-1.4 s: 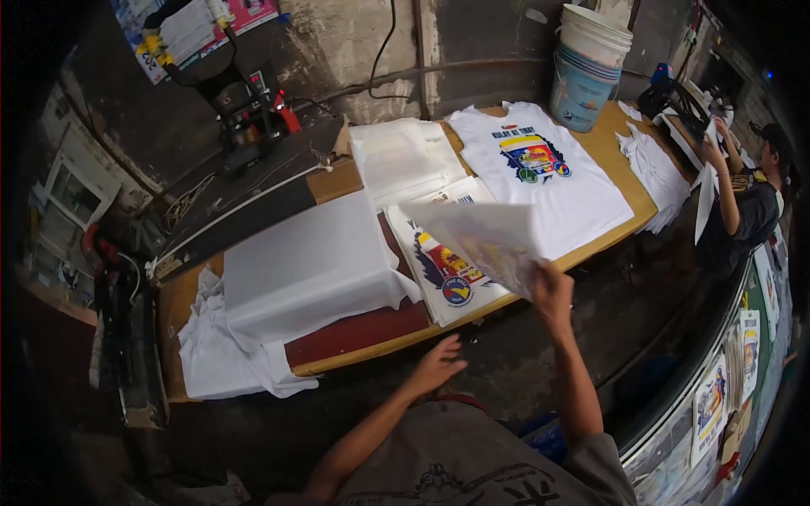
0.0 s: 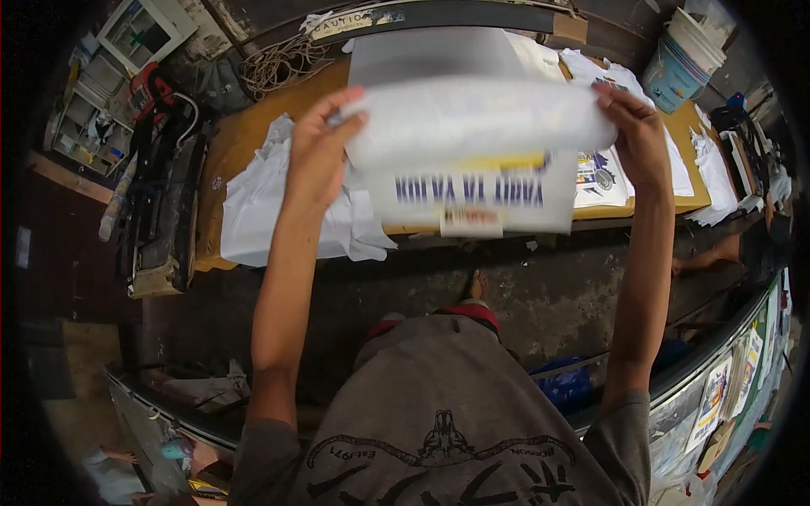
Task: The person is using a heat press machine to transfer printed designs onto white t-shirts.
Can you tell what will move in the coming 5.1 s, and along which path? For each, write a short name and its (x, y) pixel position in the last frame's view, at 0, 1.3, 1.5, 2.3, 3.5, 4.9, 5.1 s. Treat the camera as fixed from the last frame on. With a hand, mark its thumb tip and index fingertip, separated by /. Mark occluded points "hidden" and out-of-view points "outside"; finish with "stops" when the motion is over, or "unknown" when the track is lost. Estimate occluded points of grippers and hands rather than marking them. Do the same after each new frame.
printed transfer paper sheet: (471, 145) (430, 93) (427, 96) (438, 94) (448, 95) (428, 71) (428, 71)
black heat press lid with lever handle: (445, 15) (445, 15) (445, 15) (445, 15) (445, 15) (434, 19) (437, 33)
left hand: (370, 122)/(370, 100) (446, 132)/(442, 117) (446, 128)/(441, 119) (430, 157)/(434, 125) (396, 164)/(388, 128) (377, 271)/(361, 252) (390, 288)/(374, 270)
right hand: (604, 99)/(595, 83) (416, 54)/(418, 44) (409, 53)/(411, 45) (509, 129)/(511, 106) (509, 148)/(519, 119) unknown

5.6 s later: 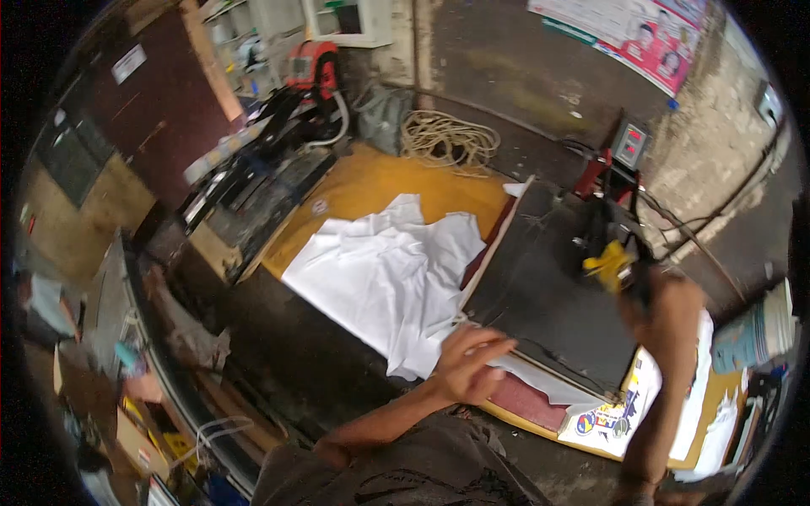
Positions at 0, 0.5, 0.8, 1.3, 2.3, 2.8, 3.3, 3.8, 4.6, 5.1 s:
black heat press lid with lever handle: (570, 288) (564, 288) (565, 291) (570, 283) (527, 249) (522, 253) (523, 256) (531, 259) (525, 261) (518, 268)
left hand: (499, 368)/(508, 344) (616, 349)/(623, 331) (612, 355)/(625, 336) (623, 345)/(626, 321) (597, 292)/(578, 273) (597, 292)/(578, 277) (599, 295)/(578, 282) (610, 305)/(590, 289) (602, 303)/(580, 298) (601, 305)/(580, 303)
right hand: (630, 303)/(648, 289) (567, 338)/(579, 325) (574, 330)/(584, 322) (552, 351)/(565, 332) (600, 436)/(616, 427) (561, 436)/(574, 414) (559, 433)/(573, 411) unknown

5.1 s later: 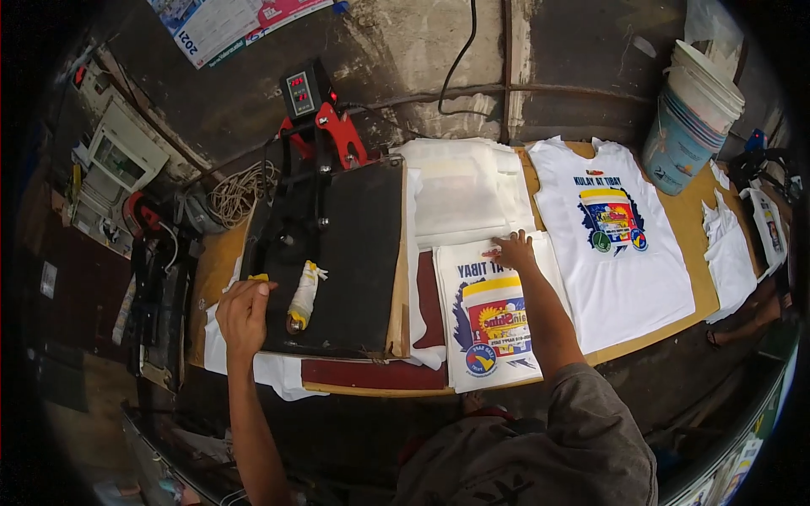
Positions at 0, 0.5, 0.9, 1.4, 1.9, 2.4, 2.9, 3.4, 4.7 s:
black heat press lid with lever handle: (324, 259) (321, 259) (320, 264) (320, 267) (323, 267) (322, 264) (317, 269) (306, 280) (300, 278)
right hand: (492, 259)/(494, 240) (493, 255)/(495, 240) (500, 303)/(508, 278) (520, 350)/(528, 329) (519, 350)/(526, 330) (520, 350)/(527, 330) (523, 349)/(528, 329) (527, 346)/(531, 327) (534, 348)/(536, 331)

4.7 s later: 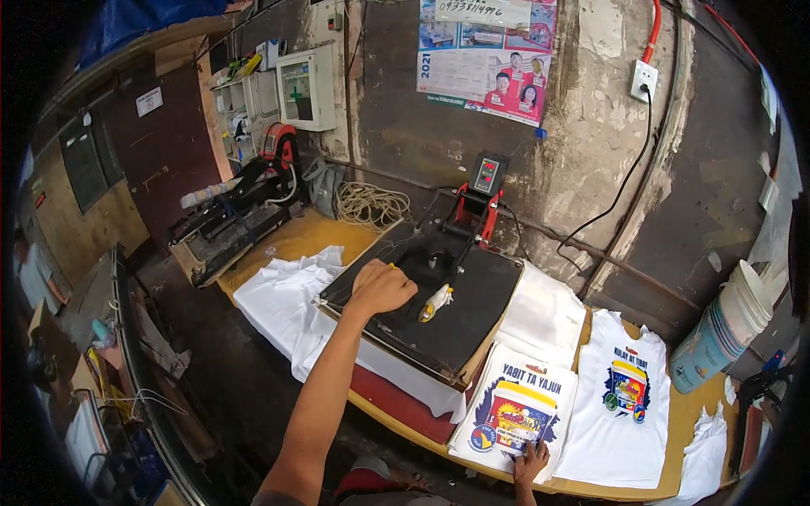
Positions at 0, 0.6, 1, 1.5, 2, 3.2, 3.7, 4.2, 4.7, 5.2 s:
black heat press lid with lever handle: (428, 291) (411, 283) (392, 266) (400, 270) (400, 272) (398, 273) (397, 272) (400, 274) (399, 282) (402, 285)
left hand: (410, 286)/(397, 289) (428, 292)/(413, 298) (417, 297)/(435, 263) (420, 308)/(435, 283) (418, 310)/(431, 290) (417, 310)/(429, 290) (415, 308)/(427, 289) (417, 309)/(429, 290) (421, 302)/(426, 290) (420, 301)/(424, 289)
right hand: (520, 457)/(528, 444) (521, 429)/(533, 416) (402, 316)/(413, 292) (401, 309)/(416, 293) (398, 303)/(412, 293) (399, 301)/(412, 292) (398, 300)/(411, 293) (400, 299)/(413, 295) (396, 296)/(409, 287) (398, 296)/(410, 289)

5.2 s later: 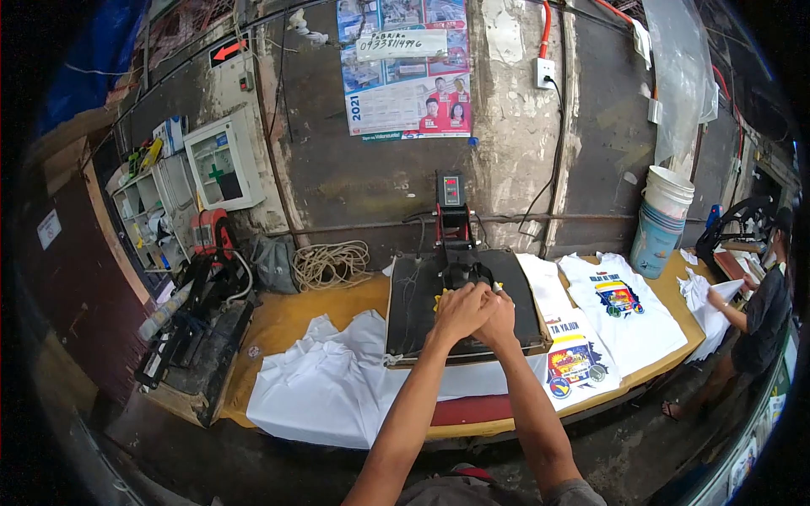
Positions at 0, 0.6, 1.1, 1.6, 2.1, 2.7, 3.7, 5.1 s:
black heat press lid with lever handle: (464, 301) (458, 288) (461, 287) (460, 290) (463, 283) (457, 280) (481, 296) (487, 299)
left hand: (495, 301)/(485, 294) (498, 312)/(490, 296) (500, 312)/(490, 300) (495, 309)/(487, 295) (495, 315)/(488, 296) (483, 292)/(488, 290) (486, 295)/(482, 301) (464, 287)/(458, 298)
right hand: (464, 312)/(470, 301) (469, 314)/(472, 313) (469, 316)/(474, 313) (466, 317)/(471, 310) (466, 322)/(470, 317) (475, 328)/(477, 312) (645, 388)/(642, 364) (742, 410)/(754, 393)

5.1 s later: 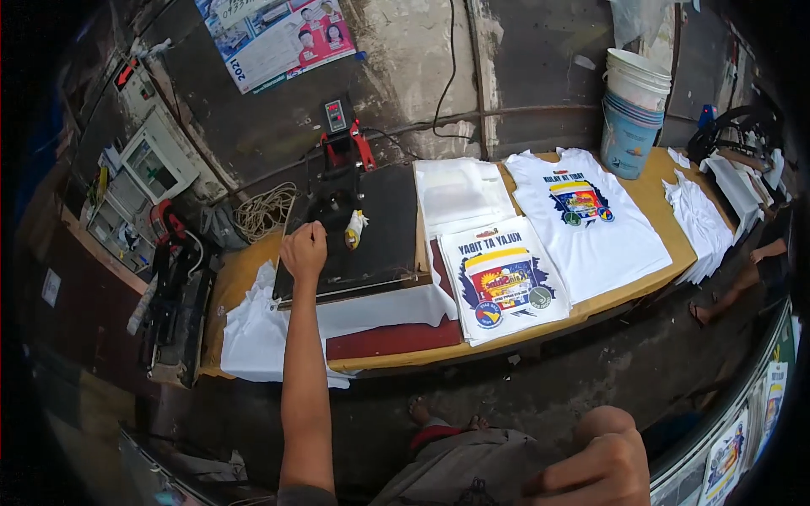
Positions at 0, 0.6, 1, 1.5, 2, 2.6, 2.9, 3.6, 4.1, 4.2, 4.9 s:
right hand: outside (655, 465)/(659, 469) (651, 473)/(655, 478) (648, 469)/(653, 473) (646, 458)/(653, 461) (644, 454)/(651, 457) (645, 453)/(654, 456) (649, 458)/(659, 460) (644, 462)/(655, 465) stops

